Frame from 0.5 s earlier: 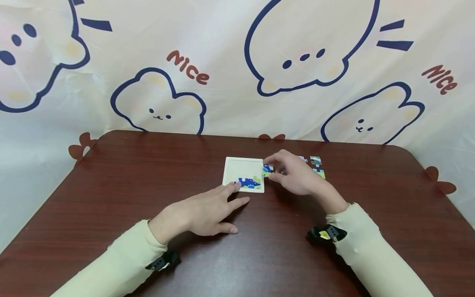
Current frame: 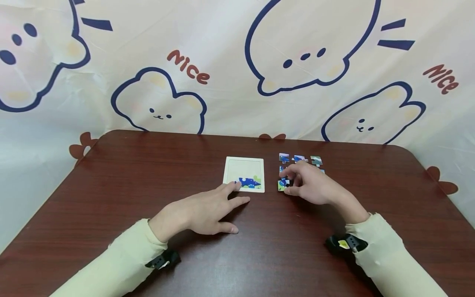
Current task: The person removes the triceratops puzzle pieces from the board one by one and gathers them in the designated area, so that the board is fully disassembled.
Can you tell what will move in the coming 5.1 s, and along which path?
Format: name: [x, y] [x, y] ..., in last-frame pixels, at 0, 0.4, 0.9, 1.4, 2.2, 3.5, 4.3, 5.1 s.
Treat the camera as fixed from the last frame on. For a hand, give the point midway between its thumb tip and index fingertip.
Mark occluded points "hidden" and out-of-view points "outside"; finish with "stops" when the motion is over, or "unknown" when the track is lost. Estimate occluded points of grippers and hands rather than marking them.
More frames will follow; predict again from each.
right hand: [278, 184] [280, 185] [280, 184] [269, 178] [238, 182] [238, 183] [239, 184] [239, 178]

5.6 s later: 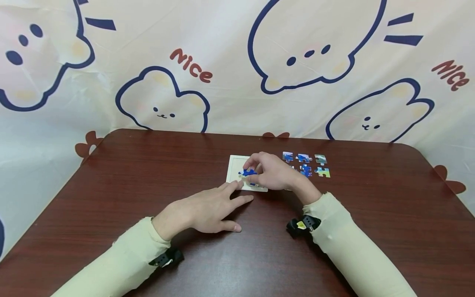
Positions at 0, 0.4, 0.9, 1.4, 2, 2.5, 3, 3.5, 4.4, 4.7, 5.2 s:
mostly blue puzzle piece: [249, 172] [252, 167] [277, 167] [302, 177] [307, 185] hidden hidden hidden hidden hidden hidden
blue and yellow-green puzzle piece: [255, 183] [255, 183] [255, 183] [255, 183] [255, 183] [255, 183] [255, 183] [260, 179] [259, 179] [261, 179] [271, 174]
right hand: [240, 175] [243, 169] [269, 168] [294, 180] [300, 185] [290, 181] [256, 178] [253, 182] [252, 182] [253, 182] [263, 176]

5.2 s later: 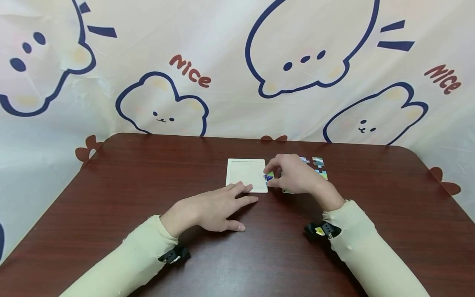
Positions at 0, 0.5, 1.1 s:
blue and yellow-green puzzle piece: [269, 177] [287, 175] [307, 175]
right hand: [261, 179] [280, 176] [300, 177]

